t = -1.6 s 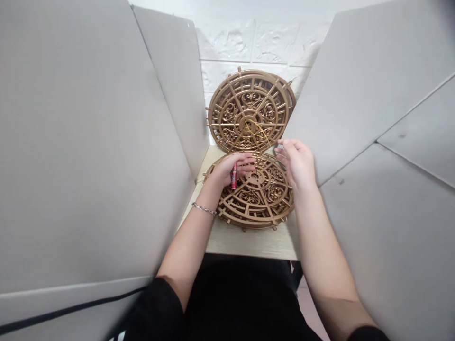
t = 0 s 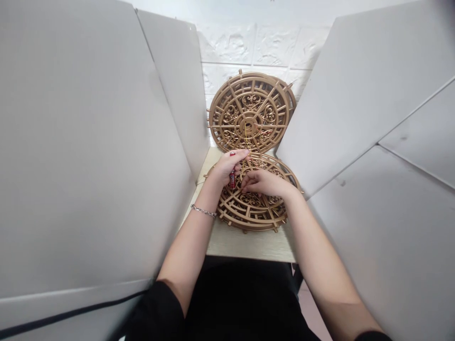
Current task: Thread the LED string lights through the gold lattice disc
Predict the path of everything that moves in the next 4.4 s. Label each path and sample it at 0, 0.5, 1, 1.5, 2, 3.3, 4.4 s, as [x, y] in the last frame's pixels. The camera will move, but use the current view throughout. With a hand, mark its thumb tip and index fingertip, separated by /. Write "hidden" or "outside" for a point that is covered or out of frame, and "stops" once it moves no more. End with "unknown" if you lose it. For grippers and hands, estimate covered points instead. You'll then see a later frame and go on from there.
red battery stick: [232, 175] [230, 174] [226, 171] [236, 178] [241, 160] [239, 176] [238, 157]
thin gold LED string wire: [247, 156] [248, 153] [253, 147] [255, 147] [256, 149] [253, 150] [257, 153]
left hand: [251, 152]/[249, 157] [240, 142]/[246, 147] [231, 142]/[235, 144] [261, 171]/[263, 170] [261, 164]/[259, 157] [250, 144]/[250, 168] [258, 156]/[255, 160]
right hand: [246, 190]/[242, 191] [246, 183]/[243, 175] [261, 157]/[259, 153] [261, 155]/[256, 151] [270, 149]/[259, 142] [259, 153]/[258, 163] [260, 151]/[260, 160]

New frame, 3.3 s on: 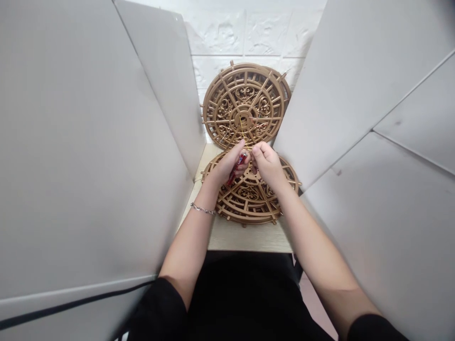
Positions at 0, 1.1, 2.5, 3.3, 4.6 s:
red battery stick: [235, 170] [233, 152] [244, 158] stops
left hand: [244, 138]/[246, 162] [253, 149]/[250, 154] [249, 153]/[249, 153] [246, 154]/[246, 155] [243, 138]/[245, 164]

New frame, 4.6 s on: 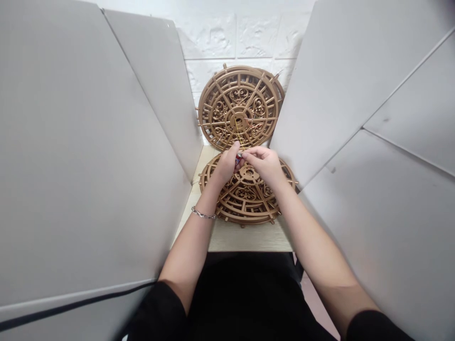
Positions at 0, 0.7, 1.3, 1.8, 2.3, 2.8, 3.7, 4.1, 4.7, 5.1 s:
red battery stick: [237, 161] [240, 163] [226, 163] [215, 163] [215, 164] stops
thin gold LED string wire: [240, 146] [240, 146] [242, 145] [235, 153] [233, 153] [236, 151] [240, 151] [234, 156] stops
left hand: [238, 139]/[241, 165] [241, 153]/[239, 165] [230, 147]/[230, 155] [210, 145]/[211, 150] [212, 146]/[212, 151] [216, 147]/[217, 152] [214, 148]/[214, 151] stops
right hand: [243, 154]/[242, 158] [242, 156]/[241, 160] [254, 147]/[251, 148] [244, 170]/[244, 173] [241, 169]/[234, 163] [245, 163]/[245, 167] [257, 153]/[255, 160] [230, 182]/[232, 182] [229, 178]/[231, 179] [229, 179]/[231, 183]

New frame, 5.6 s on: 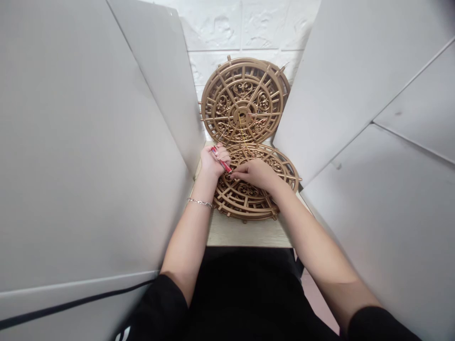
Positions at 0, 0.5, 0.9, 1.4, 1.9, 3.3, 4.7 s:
thin gold LED string wire: [237, 150] [238, 150] [238, 150] [239, 150] [240, 150] [244, 146] [248, 142]
right hand: [232, 176]/[231, 177] [234, 175]/[231, 177] [232, 177]/[231, 177] [233, 175]/[232, 175] [235, 177]/[233, 178] [268, 156]/[260, 154] unknown

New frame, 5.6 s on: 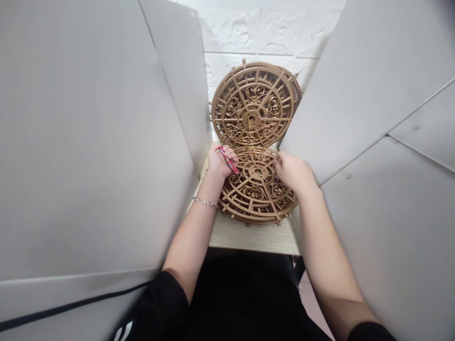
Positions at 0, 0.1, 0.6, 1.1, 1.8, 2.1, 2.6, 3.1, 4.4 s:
left hand: [223, 144]/[222, 151] [223, 144]/[222, 152] [224, 144]/[222, 152] [225, 144]/[223, 151] [226, 145]/[223, 152] [232, 145]/[228, 152] [230, 146]/[228, 153] stops
right hand: [276, 161]/[273, 162] [271, 158]/[269, 159] [290, 140]/[296, 122] [261, 169]/[259, 172] [284, 137]/[276, 139] [260, 160]/[265, 167] [284, 142]/[281, 149] [272, 147]/[271, 152] [250, 160]/[251, 164]

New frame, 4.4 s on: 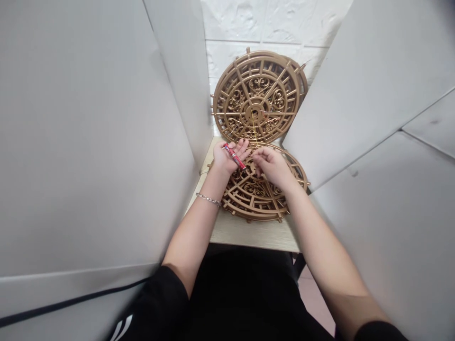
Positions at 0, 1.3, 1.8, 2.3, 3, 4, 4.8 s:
left hand: [228, 142]/[228, 147] [228, 143]/[227, 146] [229, 143]/[228, 146] [230, 142]/[229, 146] [230, 136]/[240, 139] [230, 134]/[241, 145] [228, 132]/[239, 143]
right hand: [252, 156]/[252, 159] [245, 171]/[249, 175] [245, 170]/[247, 172] [246, 169]/[246, 171] [250, 164]/[249, 165] [251, 165]/[257, 161] [253, 166]/[251, 165]

